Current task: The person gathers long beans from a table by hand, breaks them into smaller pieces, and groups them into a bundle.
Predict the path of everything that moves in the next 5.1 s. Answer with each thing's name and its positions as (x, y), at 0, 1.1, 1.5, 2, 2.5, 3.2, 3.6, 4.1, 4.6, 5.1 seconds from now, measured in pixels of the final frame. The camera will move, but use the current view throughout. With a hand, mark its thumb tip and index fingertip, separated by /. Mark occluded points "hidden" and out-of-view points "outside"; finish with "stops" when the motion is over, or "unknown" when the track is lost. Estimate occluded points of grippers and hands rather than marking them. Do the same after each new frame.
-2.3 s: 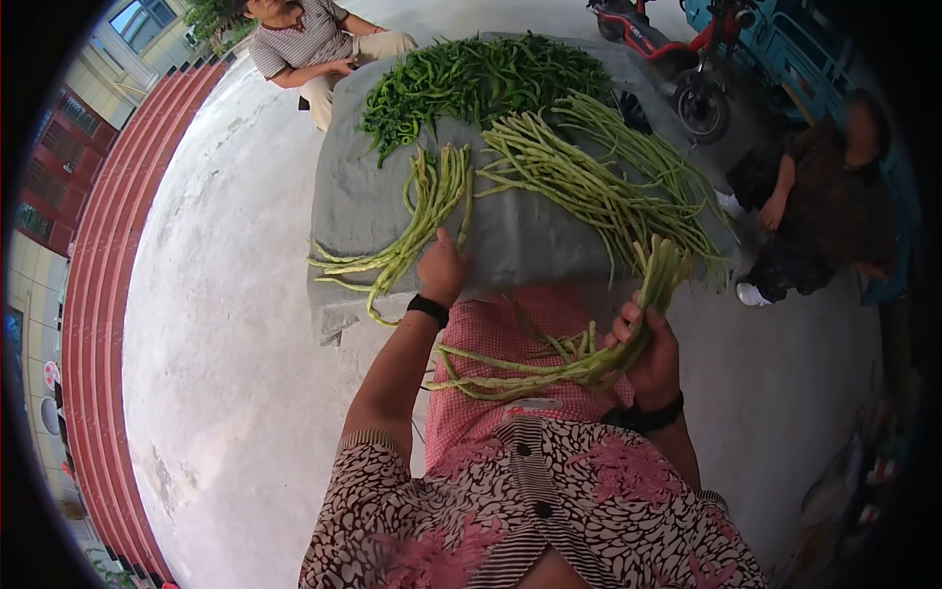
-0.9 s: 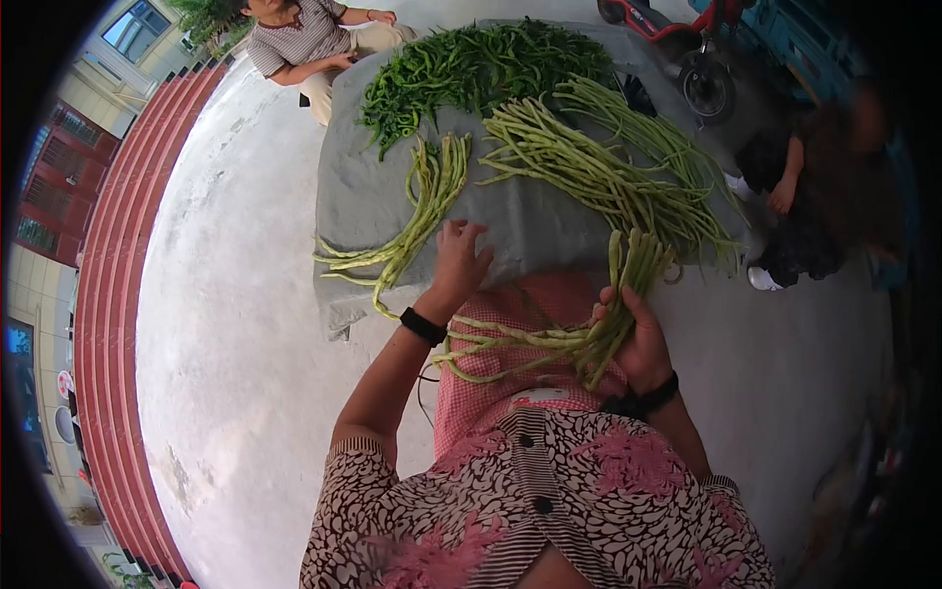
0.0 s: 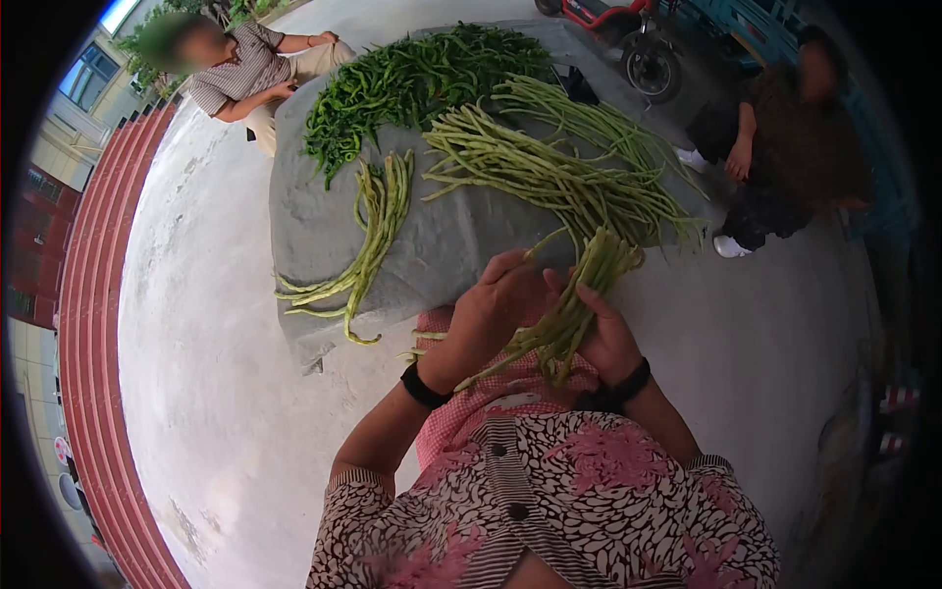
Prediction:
bunch of long green beans: (571, 317) (572, 338) (623, 311) (848, 287) (477, 330) (467, 361) (462, 360) (484, 386) (459, 378) (466, 370)
left hand: (522, 302)/(539, 273) (490, 377)/(497, 356) (475, 376)/(477, 351) (485, 365)/(485, 338) (499, 341)/(508, 322) (427, 333)/(437, 338) (393, 342)/(403, 349) (397, 330)/(408, 339) (412, 333)/(423, 334) (410, 331)/(424, 324)
right hand: (583, 287)/(572, 271) (591, 301)/(586, 289) (734, 262)/(738, 244) unknown

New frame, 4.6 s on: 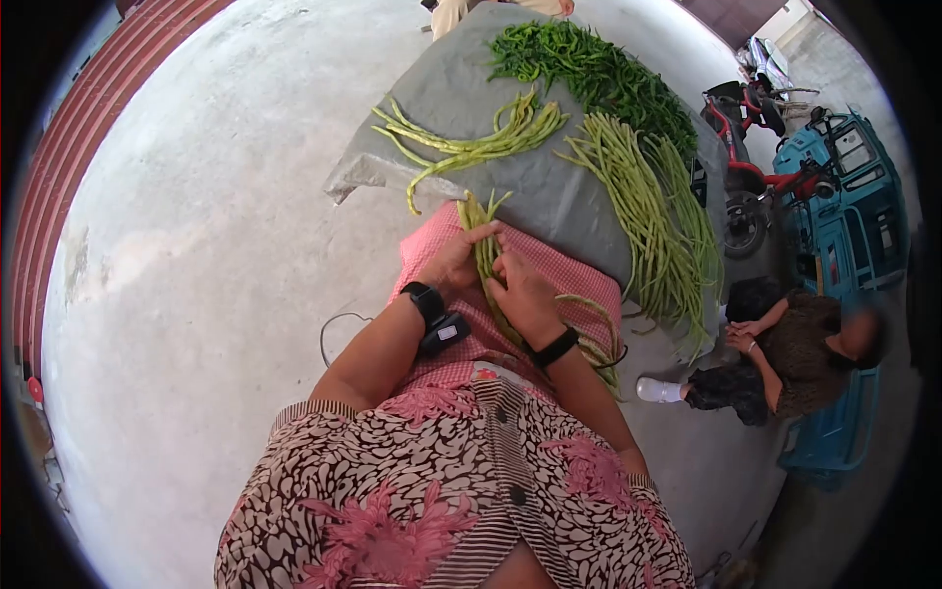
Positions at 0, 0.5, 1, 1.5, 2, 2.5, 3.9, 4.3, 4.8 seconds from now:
left hand: (495, 224)/(501, 233) (492, 222)/(502, 228) (492, 223)/(508, 229) (492, 223)/(504, 220) (496, 226)/(512, 220) (493, 225)/(509, 217) (491, 231)/(511, 218) (495, 228)/(515, 216) (490, 226)/(508, 217)
right hand: (493, 279)/(501, 267) (529, 254)/(524, 257) (504, 261)/(510, 247) (540, 245)/(537, 245) (502, 246)/(510, 233) (531, 230)/(528, 236) (508, 240)/(511, 233) (504, 249)/(508, 232) (534, 233)/(526, 234)

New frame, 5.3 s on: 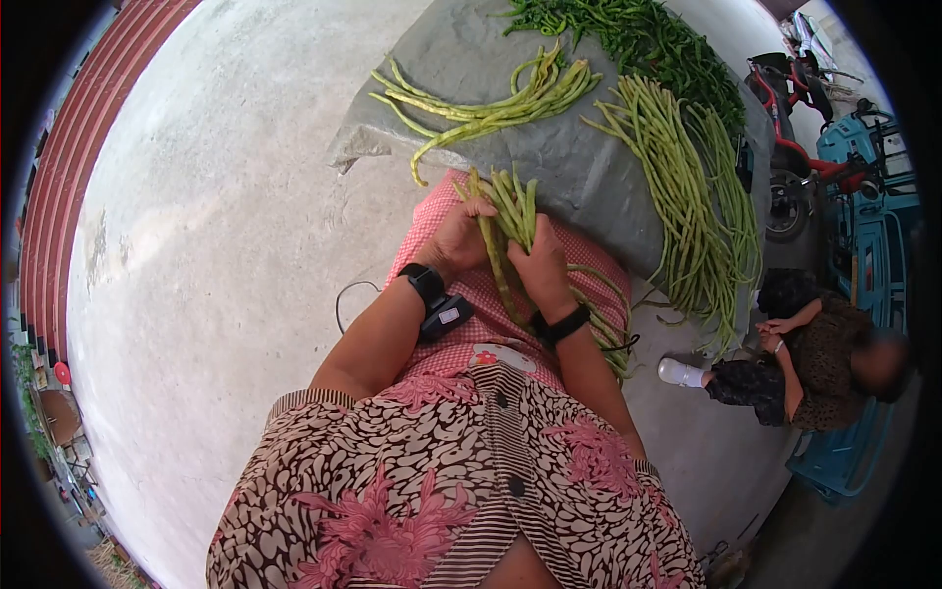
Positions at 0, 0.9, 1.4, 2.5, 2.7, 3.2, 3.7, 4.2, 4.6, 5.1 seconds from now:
bunch of long green beans: (512, 268) (521, 270) (528, 275) (518, 267) (535, 269) (531, 268) (515, 270) (529, 268) (512, 275) (511, 257)
left hand: (493, 207)/(521, 195) (504, 212)/(528, 209) (512, 217)/(521, 194) (506, 204)/(532, 202) (499, 193)/(531, 192) (504, 194)/(531, 190) (509, 202)/(534, 206) (509, 200)/(539, 208) (520, 223)/(538, 215) (515, 209)/(537, 211)
right hand: (514, 242)/(528, 220) (525, 231)/(526, 220) (539, 224)/(532, 219) (521, 225)/(526, 210) (533, 229)/(531, 213) (532, 225)/(531, 210) (504, 228)/(514, 202) (523, 233)/(523, 213) (499, 236)/(522, 202) (527, 225)/(530, 214)

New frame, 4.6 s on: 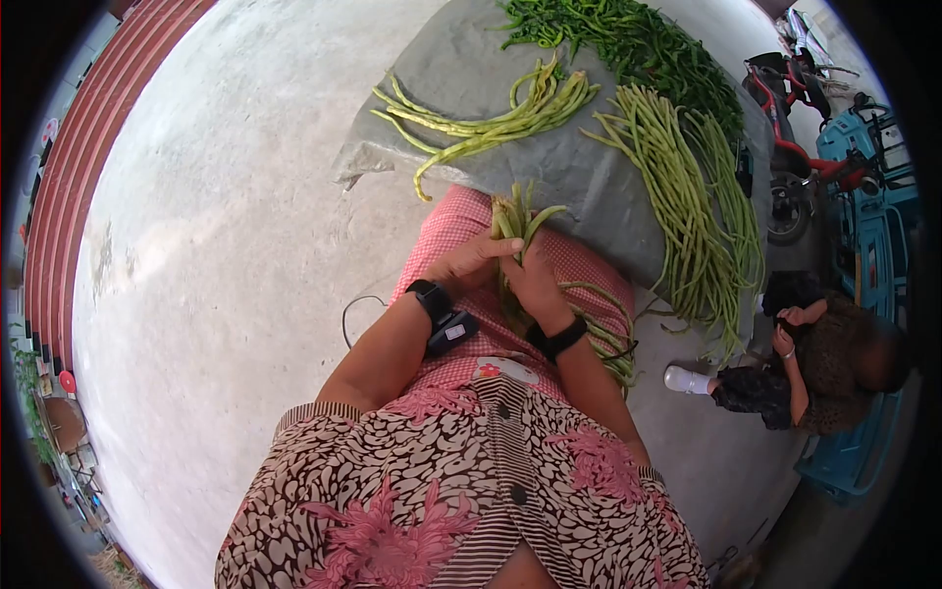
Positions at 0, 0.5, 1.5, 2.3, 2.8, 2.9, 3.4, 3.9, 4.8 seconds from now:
bunch of long green beans: (514, 287) (513, 269) (536, 291) (566, 304) (549, 315) (545, 303) (529, 314) (612, 311) (672, 205)
left hand: (520, 236)/(538, 228) (515, 222)/(537, 224) (526, 221)/(540, 228) (481, 181)/(478, 194) (503, 204)/(500, 216) (533, 229)/(531, 238) (555, 286)/(557, 270) (506, 313)/(526, 263) (543, 276)/(552, 258)
right hand: (500, 250)/(522, 215) (527, 238)/(530, 227) (572, 248)/(563, 246) (654, 415)/(648, 404) (635, 354)/(658, 308) (591, 331)/(625, 258) (498, 349)/(494, 300) (613, 289)/(599, 266) (663, 179)/(644, 180)

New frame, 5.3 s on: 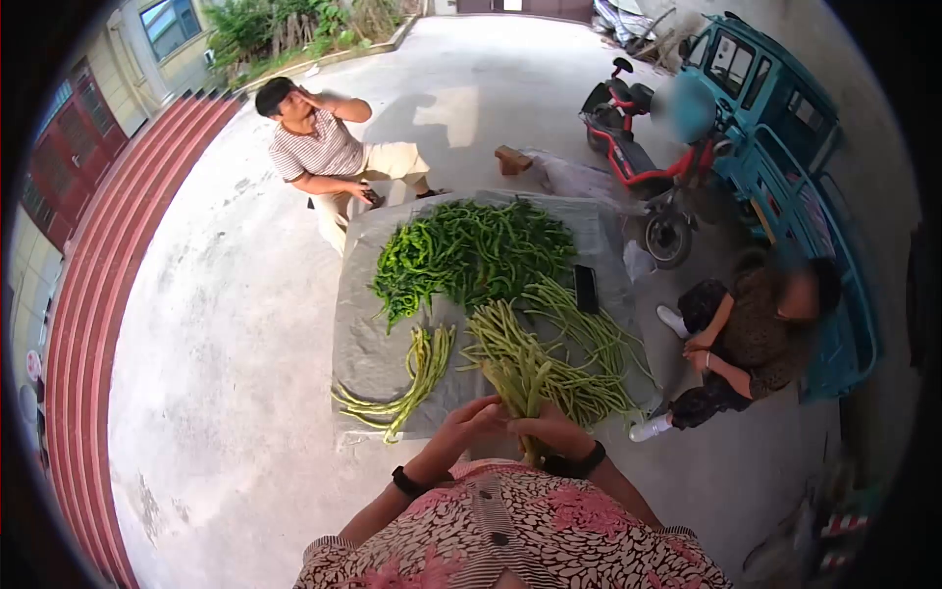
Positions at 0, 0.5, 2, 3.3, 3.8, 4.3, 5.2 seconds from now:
bunch of long green beans: (524, 405) (470, 396) (506, 370) (463, 370) (443, 375) (422, 373) (433, 384)
left hand: (490, 408)/(501, 400) (451, 406)/(456, 406) (299, 381)/(306, 365) (386, 370)/(402, 364) (384, 370)/(402, 368) (409, 379)/(413, 376) (302, 353)/(316, 350)
right hand: (512, 428)/(502, 419) (465, 433)/(452, 408) (500, 360)/(500, 357) (449, 376)/(450, 382) (435, 384)/(433, 383) (419, 397)/(421, 394) (474, 340)/(472, 342)

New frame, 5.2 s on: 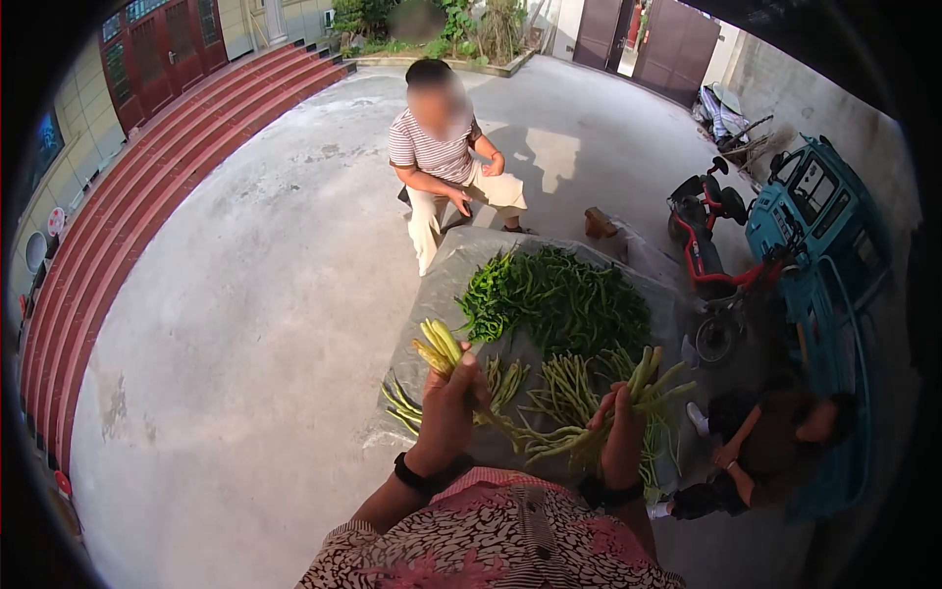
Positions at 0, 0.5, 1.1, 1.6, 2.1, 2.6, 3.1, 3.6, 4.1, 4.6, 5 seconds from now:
bunch of long green beans: (589, 420) (537, 396) (548, 390) (502, 383) (522, 374) (557, 380) (505, 377) (548, 388) (516, 380) (510, 367) (527, 373)
left hand: (464, 354)/(477, 356) (535, 397)/(534, 404) (537, 391)/(548, 389) (485, 355)/(503, 357) (536, 359)/(536, 359) (560, 377)/(569, 384) (505, 347)/(518, 351) (552, 393)/(554, 396) (523, 368)/(537, 372) (530, 367)/(533, 359) (534, 373)/(543, 372)
right hand: (624, 389)/(615, 391) (533, 411)/(528, 417) (549, 395)/(545, 395) (536, 380)/(535, 385) (560, 386)/(563, 382) (558, 397)/(556, 397) (576, 388)/(573, 392) (543, 407)/(544, 403) (595, 377)/(586, 376) (584, 375)/(571, 377) (549, 390)/(537, 398)

